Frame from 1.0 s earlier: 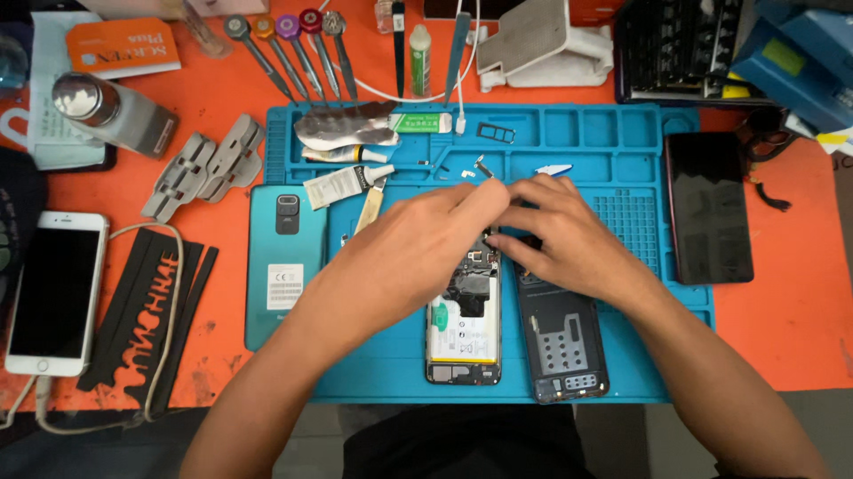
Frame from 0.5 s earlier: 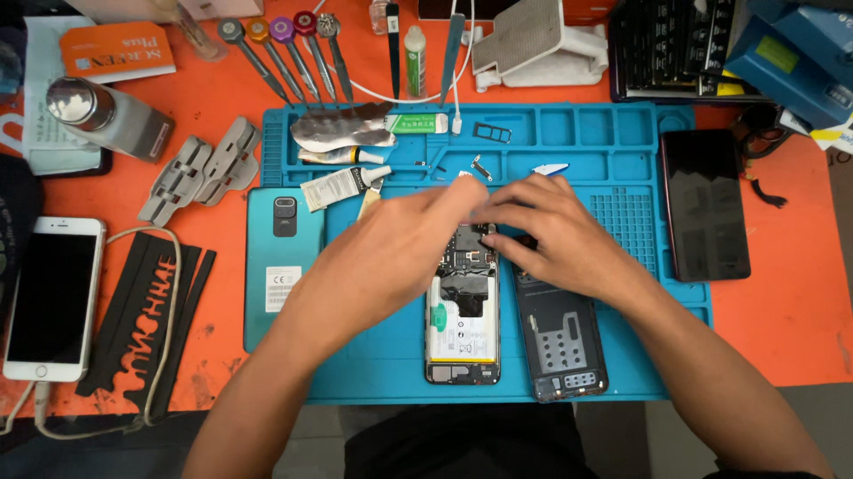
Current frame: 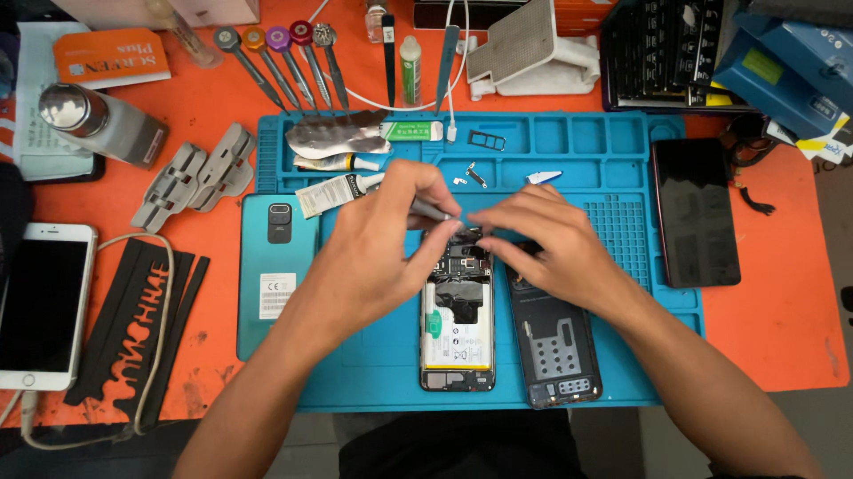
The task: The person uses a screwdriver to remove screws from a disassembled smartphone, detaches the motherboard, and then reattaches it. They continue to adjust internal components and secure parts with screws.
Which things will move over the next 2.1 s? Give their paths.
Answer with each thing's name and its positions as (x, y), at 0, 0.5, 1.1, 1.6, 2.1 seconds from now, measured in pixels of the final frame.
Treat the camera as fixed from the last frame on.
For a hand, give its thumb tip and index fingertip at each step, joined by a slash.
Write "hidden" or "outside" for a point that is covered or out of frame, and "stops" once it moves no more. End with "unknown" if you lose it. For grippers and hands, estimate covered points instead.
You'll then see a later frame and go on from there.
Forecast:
silver precision screwdriver: (429, 210) (446, 231) (447, 235) (451, 240) (407, 201)
left hand: (455, 229)/(442, 203) (458, 247)/(460, 226) (458, 250)/(458, 228) (461, 254)/(459, 235) (427, 207)/(369, 191)
right hand: (478, 246)/(469, 218) (484, 235)/(484, 240) (478, 240)/(478, 238) (490, 237)/(485, 246) (511, 213)/(510, 208)

